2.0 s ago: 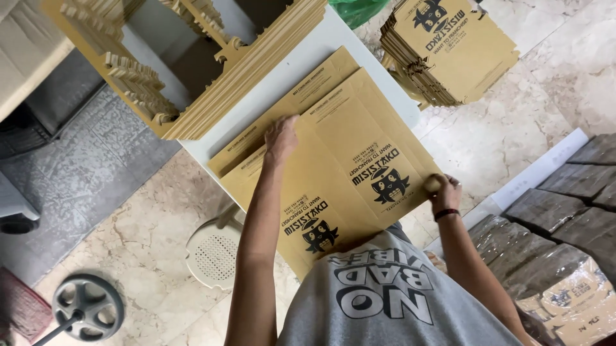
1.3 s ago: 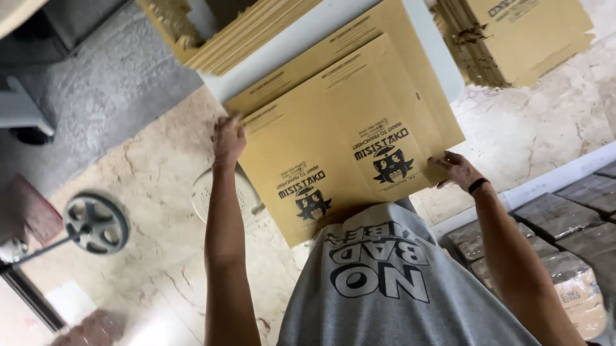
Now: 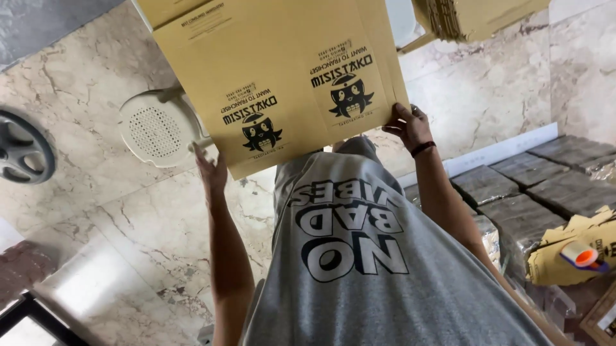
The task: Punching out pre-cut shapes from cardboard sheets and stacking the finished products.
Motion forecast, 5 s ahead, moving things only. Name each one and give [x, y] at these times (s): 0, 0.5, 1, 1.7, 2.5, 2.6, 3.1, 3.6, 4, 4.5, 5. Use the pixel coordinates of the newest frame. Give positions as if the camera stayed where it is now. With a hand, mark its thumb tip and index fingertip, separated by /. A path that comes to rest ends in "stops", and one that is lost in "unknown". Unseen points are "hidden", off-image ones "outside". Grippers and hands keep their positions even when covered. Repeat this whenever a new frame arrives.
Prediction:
bunch of printed die-cut cardboard sheets: [283, 69] [294, 76] [297, 71] [290, 39] [288, 40] [288, 40] [286, 40] [276, 40] [282, 63] [279, 75] [292, 70]
left hand: [223, 153]/[193, 139] [179, 50]/[173, 21] [179, 46]/[182, 33] [169, 9]/outside [165, 0]/outside outside outside [109, 10]/outside [155, 36]/[167, 23] outside [177, 41]/[164, 16]
right hand: [396, 104]/[399, 107] [399, 111]/[405, 115] [397, 109]/[402, 108] [397, 84]/[405, 84] [397, 75]/[405, 74] [396, 77]/[405, 76] [390, 75]/[405, 81] [403, 91]/[414, 92] [393, 105]/[412, 99] [407, 97]/[420, 103] [392, 106]/[393, 106]

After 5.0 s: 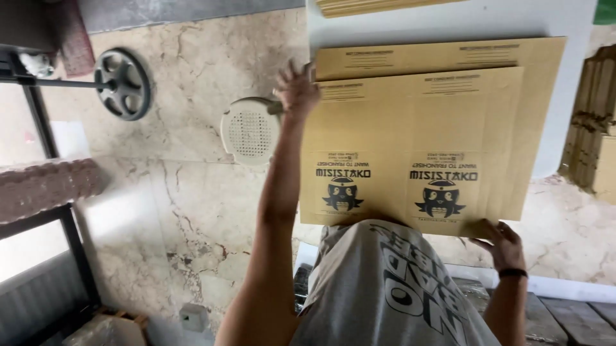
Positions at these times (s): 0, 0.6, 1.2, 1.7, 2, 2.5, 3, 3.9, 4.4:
bunch of printed die-cut cardboard sheets: [406, 152] [410, 147] [403, 141] [411, 146] [407, 140] [409, 150] [402, 144] [404, 146] [414, 141]
left hand: [320, 89]/[320, 64] [310, 91]/[317, 73] [440, 219]/[478, 187] [447, 219]/[489, 191] [439, 206]/[483, 189] [459, 200]/[490, 164] [466, 188]/[500, 142] [489, 158]/[489, 103] [457, 157]/[492, 110]
right hand: [486, 223]/[485, 223] [484, 226]/[490, 222] [453, 225]/[458, 232] [465, 225]/[462, 229] [461, 227]/[455, 230] [505, 219]/[496, 223] [489, 195]/[487, 205] [503, 169]/[502, 189] [521, 162]/[516, 184]

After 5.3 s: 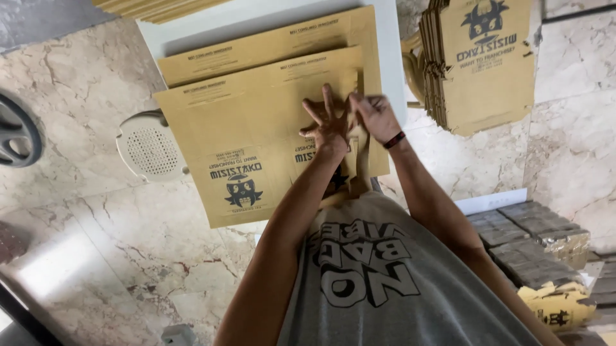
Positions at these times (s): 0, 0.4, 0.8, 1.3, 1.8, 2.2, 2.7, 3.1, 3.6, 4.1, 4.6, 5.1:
bunch of printed die-cut cardboard sheets: [274, 139] [277, 142] [278, 143] [280, 146] [282, 149] [279, 151] [282, 146] [272, 155] [260, 134] [282, 142] [268, 140] [259, 144]
left hand: [337, 137]/[352, 102] [353, 135]/[350, 100] [318, 157]/[327, 129] [276, 202]/[271, 161] [285, 200]/[272, 156] [276, 195]/[273, 158] [263, 201]/[257, 155] [259, 196]/[251, 155] [203, 200]/[210, 193] [217, 188]/[230, 190] [211, 172]/[224, 176] [197, 167]/[218, 176]
right hand: [350, 97]/[355, 123] [397, 97]/[391, 108] [379, 211]/[394, 205] [278, 208]/[284, 211] [278, 208]/[280, 208] [271, 210]/[277, 207] [233, 216]/[231, 229] [227, 222]/[224, 235] [218, 219]/[236, 224] [233, 195]/[243, 200] [203, 165]/[223, 179] [196, 166]/[218, 180]

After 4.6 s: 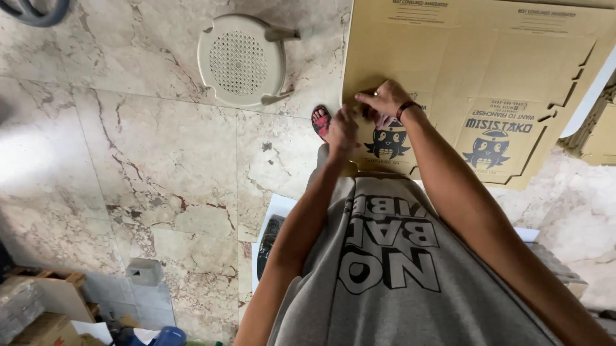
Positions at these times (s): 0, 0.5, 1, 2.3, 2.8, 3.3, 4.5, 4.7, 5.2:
bunch of printed die-cut cardboard sheets: [454, 94] [454, 94] [453, 95] [458, 107] [448, 92] [446, 106] [464, 93] stops
left hand: [351, 108]/[355, 118] [345, 96]/[356, 115] [364, 106]/[362, 104] [349, 84]/[361, 108] [354, 144]/[364, 139] [365, 124]/[354, 94] [432, 99]/[433, 48] [426, 104]/[428, 55] [414, 107]/[429, 58]
right hand: [356, 96]/[370, 120] [351, 95]/[367, 119] [339, 80]/[368, 112] [356, 104]/[364, 120] [414, 150]/[446, 141] [415, 151]/[431, 146] [449, 120]/[433, 132] [449, 118]/[435, 129] [473, 121]/[458, 133]

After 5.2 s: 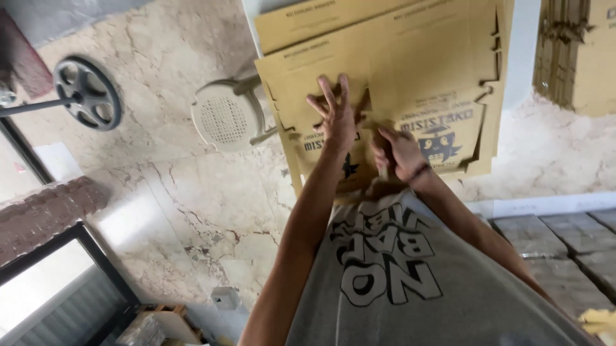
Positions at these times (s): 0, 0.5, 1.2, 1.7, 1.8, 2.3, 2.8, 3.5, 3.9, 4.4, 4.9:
bunch of printed die-cut cardboard sheets: [383, 104] [381, 105] [382, 100] [386, 105] [382, 103] [380, 105] [387, 106] [386, 105] [392, 132] [444, 143] [401, 104]
left hand: [353, 122]/[343, 79] [357, 116]/[344, 81] [391, 112]/[397, 127] [389, 122]/[401, 133] [388, 119]/[402, 129] [395, 114]/[395, 130] [374, 111]/[375, 136] [376, 103]/[360, 94] [392, 63]/[385, 33] [368, 110]/[371, 67] [354, 170]/[354, 165]
right hand: [387, 129]/[378, 143] [374, 132]/[370, 147] [388, 114]/[410, 134] [391, 117]/[416, 135] [392, 112]/[417, 130] [369, 108]/[398, 116] [379, 106]/[397, 119] [448, 164]/[446, 187] [418, 179]/[412, 173] [502, 192]/[497, 185] [398, 65]/[435, 27]

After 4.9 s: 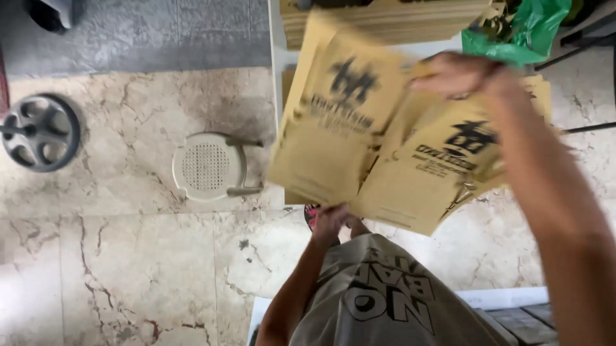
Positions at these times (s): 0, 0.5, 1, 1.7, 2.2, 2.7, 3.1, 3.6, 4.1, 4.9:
bunch of printed die-cut cardboard sheets: [395, 135] [375, 157] [367, 156] [378, 151] [368, 141] [376, 142] [366, 145] [363, 134] [359, 135] [366, 146]
left hand: [343, 204]/[343, 202] [344, 228]/[345, 229] [318, 81]/[308, 80] [332, 91]/[317, 68] [446, 200]/[439, 155] [436, 193]/[440, 155] [449, 193]/[448, 197] [439, 180]/[475, 171] [418, 185]/[441, 158] [392, 189]/[421, 185]
right hand: [408, 85]/[424, 77] [453, 172]/[472, 162] [443, 210]/[445, 211] [451, 211]/[457, 212] [447, 211]/[442, 215] [452, 208]/[450, 213] [451, 204]/[454, 204] [450, 196]/[454, 197] [439, 191]/[449, 204] [456, 198]/[451, 215]

